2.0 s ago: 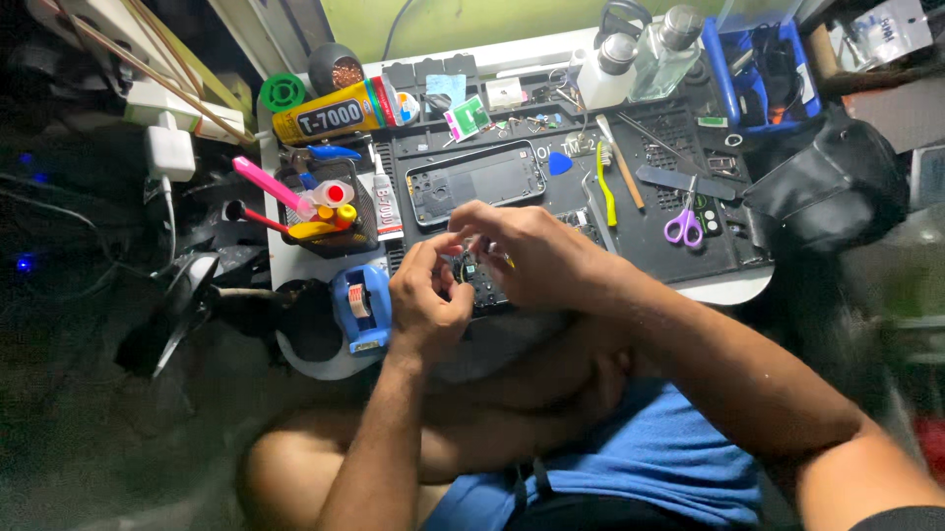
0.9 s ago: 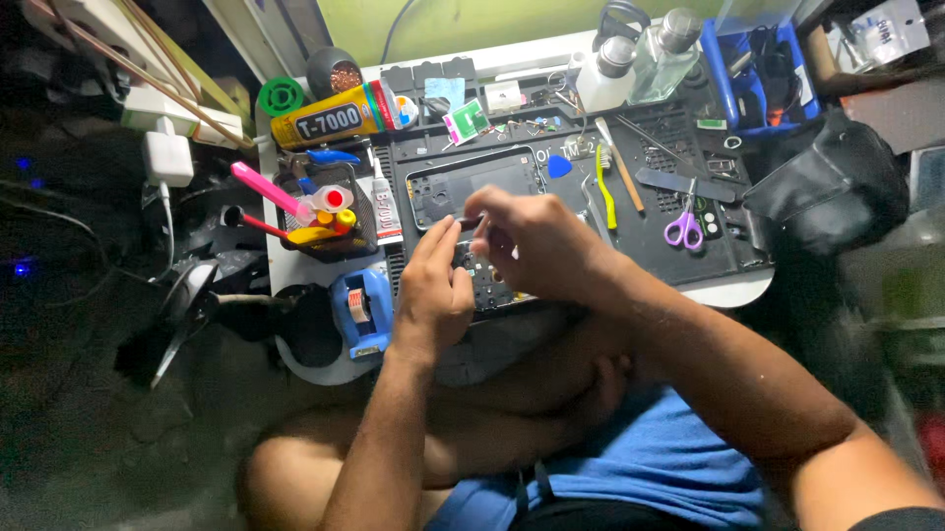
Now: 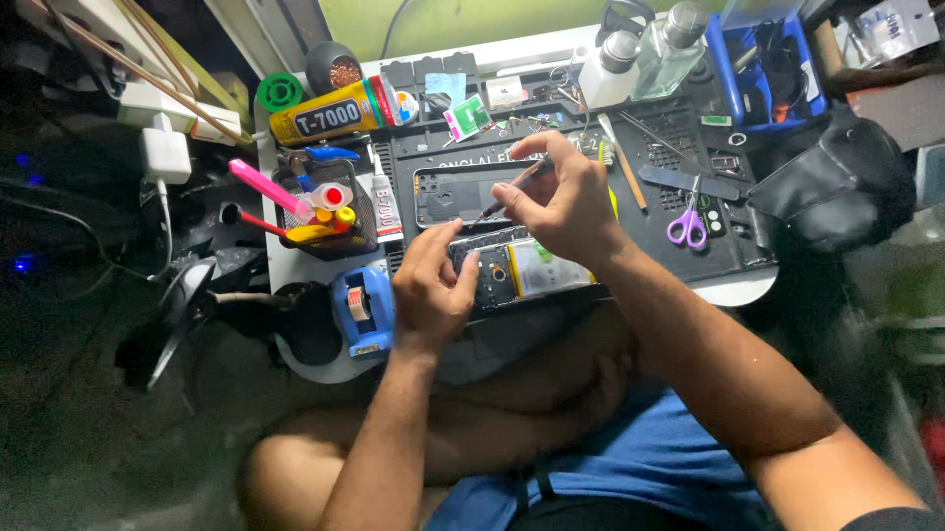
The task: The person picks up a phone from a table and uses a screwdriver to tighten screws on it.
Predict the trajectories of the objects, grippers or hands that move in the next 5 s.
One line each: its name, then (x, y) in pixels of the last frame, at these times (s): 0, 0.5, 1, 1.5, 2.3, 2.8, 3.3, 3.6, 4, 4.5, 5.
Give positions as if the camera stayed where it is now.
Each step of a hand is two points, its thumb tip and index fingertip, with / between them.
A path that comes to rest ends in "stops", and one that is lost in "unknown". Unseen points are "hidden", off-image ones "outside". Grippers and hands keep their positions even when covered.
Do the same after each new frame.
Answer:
black and silver precision screwdriver: (517, 187) (514, 201) (514, 205) (514, 210) (523, 212) (543, 223) (530, 257) (527, 264) (524, 271) (513, 283) hidden
left hand: (476, 254)/(459, 221) (477, 249)/(472, 243) (476, 249)/(472, 247) (480, 253)/(474, 250) (488, 260)/(476, 248) (452, 267)/(457, 232) (450, 262)/(456, 229) (452, 259)/(456, 230) (453, 261)/(455, 231) stops
right hand: (497, 187)/(510, 161) (492, 204)/(507, 178) (495, 210)/(509, 180) (491, 219)/(502, 190) (496, 220)/(510, 192) (521, 231)/(529, 202) (508, 271)/(512, 242) (507, 279)/(509, 245) (505, 283)/(501, 249) (495, 291)/(484, 260) (494, 305)/(473, 278)

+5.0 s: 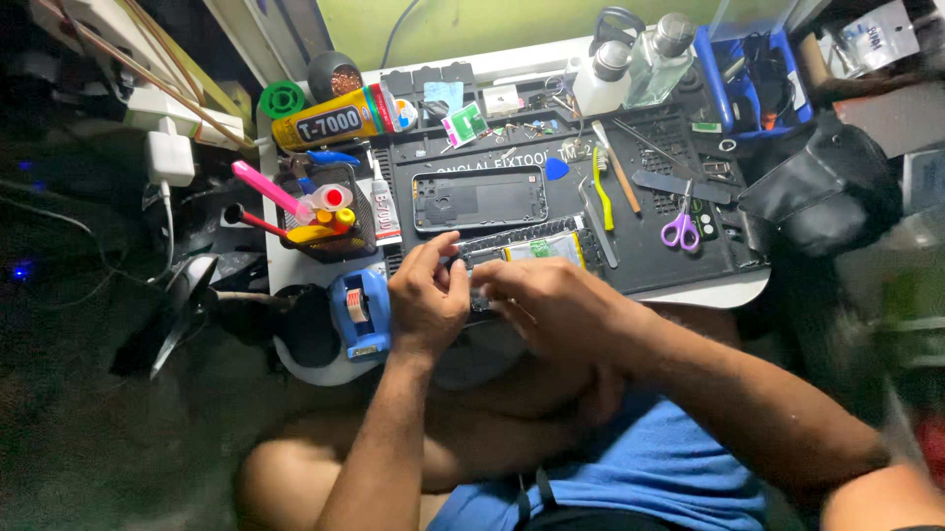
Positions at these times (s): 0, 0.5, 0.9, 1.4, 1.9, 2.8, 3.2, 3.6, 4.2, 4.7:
black and silver precision screwdriver: hidden hidden hidden hidden (543, 196) (591, 221) (633, 221) (636, 219) (646, 218) (671, 201)
left hand: (457, 264)/(457, 236) (457, 263)/(461, 241) (463, 256)/(467, 236) (481, 247)/(472, 225) (484, 248)/(473, 234) (537, 249)/(532, 244) (562, 254)/(562, 243) (569, 250)/(567, 240) (570, 242)/(567, 233) (574, 298)/(571, 213)
right hand: (490, 304)/(470, 278) (482, 305)/(471, 291) (491, 307)/(463, 273) (503, 321)/(480, 293) (522, 198)/(541, 177) (578, 221)/(592, 199) (619, 222)/(639, 196) (627, 222)/(644, 193) (640, 224)/(662, 192) (659, 206)/(718, 150)

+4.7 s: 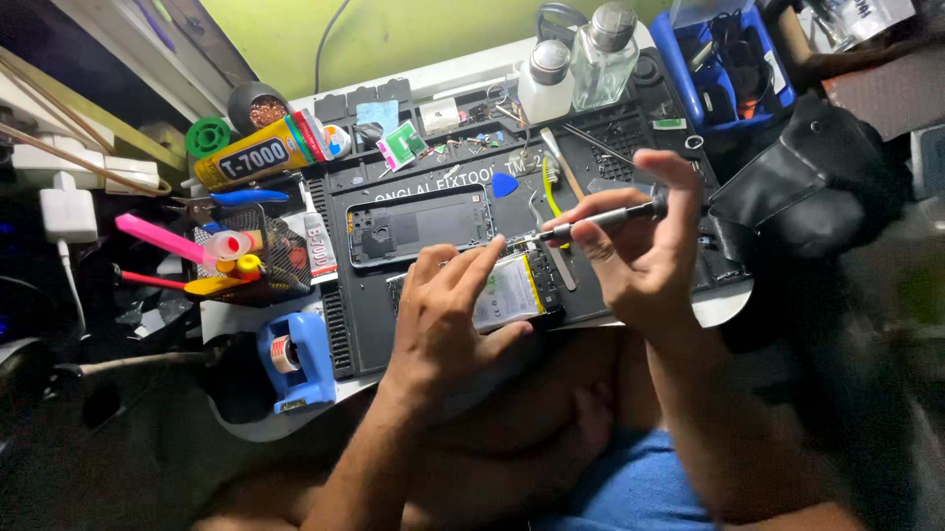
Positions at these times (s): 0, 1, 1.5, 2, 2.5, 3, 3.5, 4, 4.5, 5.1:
black and silver precision screwdriver: (594, 223) (568, 236) (565, 235) (551, 243) (544, 245) (532, 242) (526, 235) (531, 237) (523, 247) (520, 242)
left hand: (519, 330)/(501, 237) (518, 330)/(503, 273) (519, 330)/(503, 273) (516, 328)/(503, 272) (514, 328)/(500, 278) (413, 245)/(423, 238) (418, 238)/(421, 243) (415, 232)/(411, 243) (411, 235)/(414, 246) (424, 234)/(423, 246)
right hand: (580, 229)/(640, 160) (536, 251)/(573, 182) (540, 245)/(563, 183) (524, 254)/(532, 201) (516, 254)/(516, 208) (514, 247)/(519, 232) (515, 247)/(508, 225) (518, 255)/(508, 225) (516, 257)/(506, 239) (510, 254)/(500, 222)

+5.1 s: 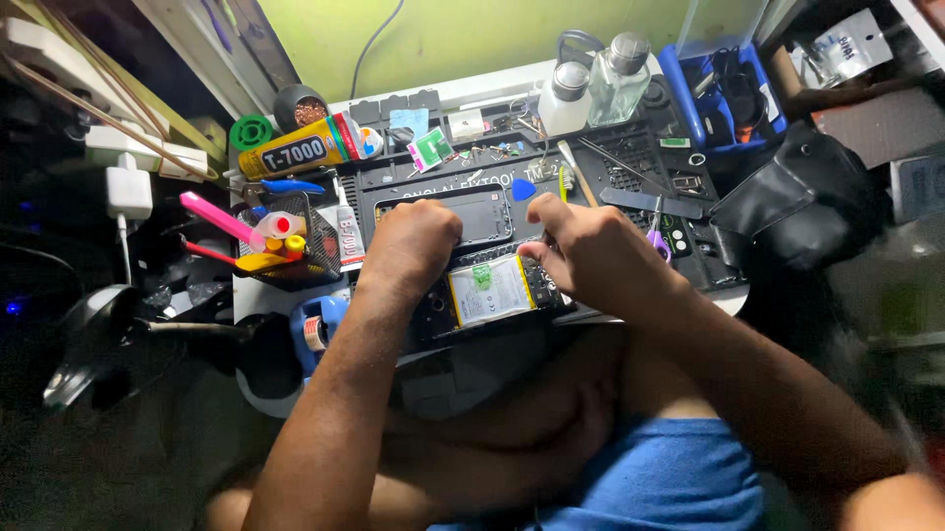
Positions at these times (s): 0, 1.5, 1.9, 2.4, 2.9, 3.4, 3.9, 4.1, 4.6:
black and silver precision screwdriver: (545, 237) (548, 201) (558, 182) (544, 191) (535, 190) (532, 196) stops
left hand: (449, 231)/(447, 243) (491, 239)/(492, 249) (499, 231)/(495, 232) (484, 232)/(482, 223) (480, 234)/(474, 219) stops
right hand: (534, 248)/(528, 218) (531, 217)/(528, 172) (538, 182)/(561, 142) (533, 195)/(552, 152) (524, 197)/(540, 156) (517, 207)/(534, 178) stops

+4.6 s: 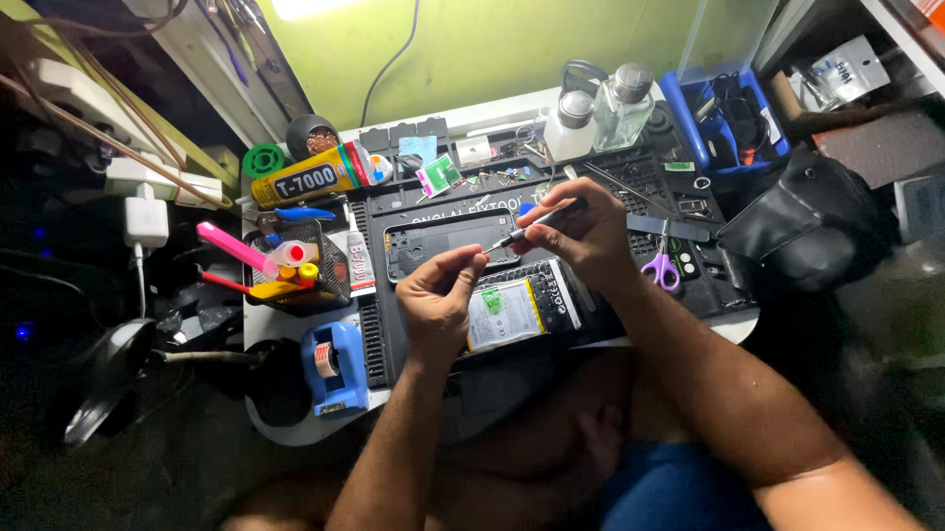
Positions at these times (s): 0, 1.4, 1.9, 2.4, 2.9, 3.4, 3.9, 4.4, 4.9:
black and silver precision screwdriver: (534, 226) (547, 220) (569, 239) (569, 254) (556, 270) (557, 274) (554, 268) (547, 278) (565, 273)
left hand: (485, 258)/(479, 246) (507, 272)/(479, 231) (537, 304)/(531, 293) (535, 303)/(532, 292) (531, 301)/(529, 289) (431, 249)/(443, 239) (440, 265)/(444, 261) (439, 252)/(440, 260) (444, 256)/(437, 255)
right hand: (524, 232)/(540, 204) (531, 223)/(547, 191) (561, 256)/(547, 224) (558, 272)/(545, 238) (552, 283)/(534, 252) (556, 287)/(546, 265) (548, 286)/(545, 264) (548, 294)/(535, 271) (562, 287)/(543, 245)

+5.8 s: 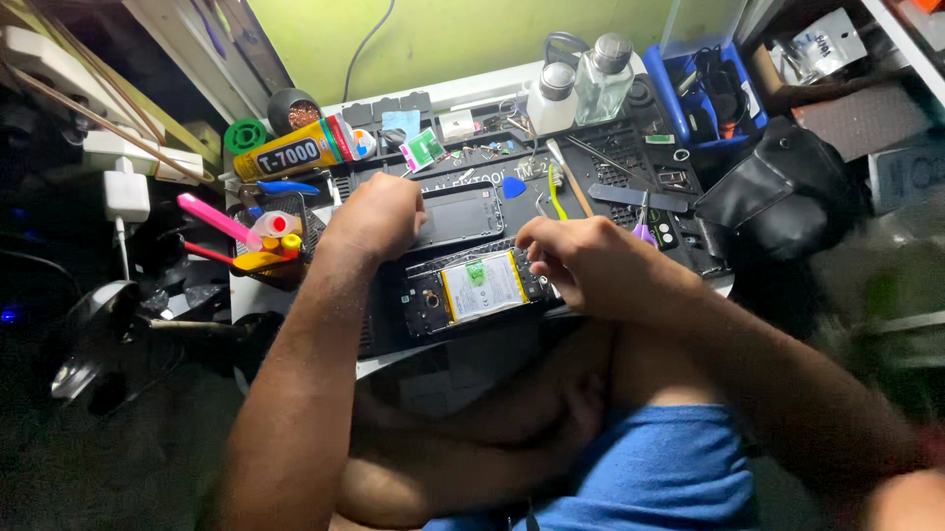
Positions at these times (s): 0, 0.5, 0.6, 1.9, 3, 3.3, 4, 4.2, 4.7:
black and silver precision screwdriver: (533, 252) (536, 245) (536, 246) (533, 253) (556, 234) (570, 234) (567, 226) (563, 221) (558, 212)
left hand: (418, 212)/(418, 222) (426, 243)/(433, 238) (430, 240)/(432, 238) (439, 225)/(418, 226) (505, 257)/(509, 254) (504, 261)/(503, 259) (515, 271)/(512, 270) (514, 269)/(514, 268) (498, 261)/(500, 233)
right hand: (534, 265)/(524, 248) (529, 259)/(533, 247) (529, 258)/(529, 244) (530, 265)/(528, 253) (546, 248)/(546, 225) (544, 245)/(568, 223) (548, 243)/(559, 217) (545, 238)/(557, 213) (544, 226)/(549, 201)

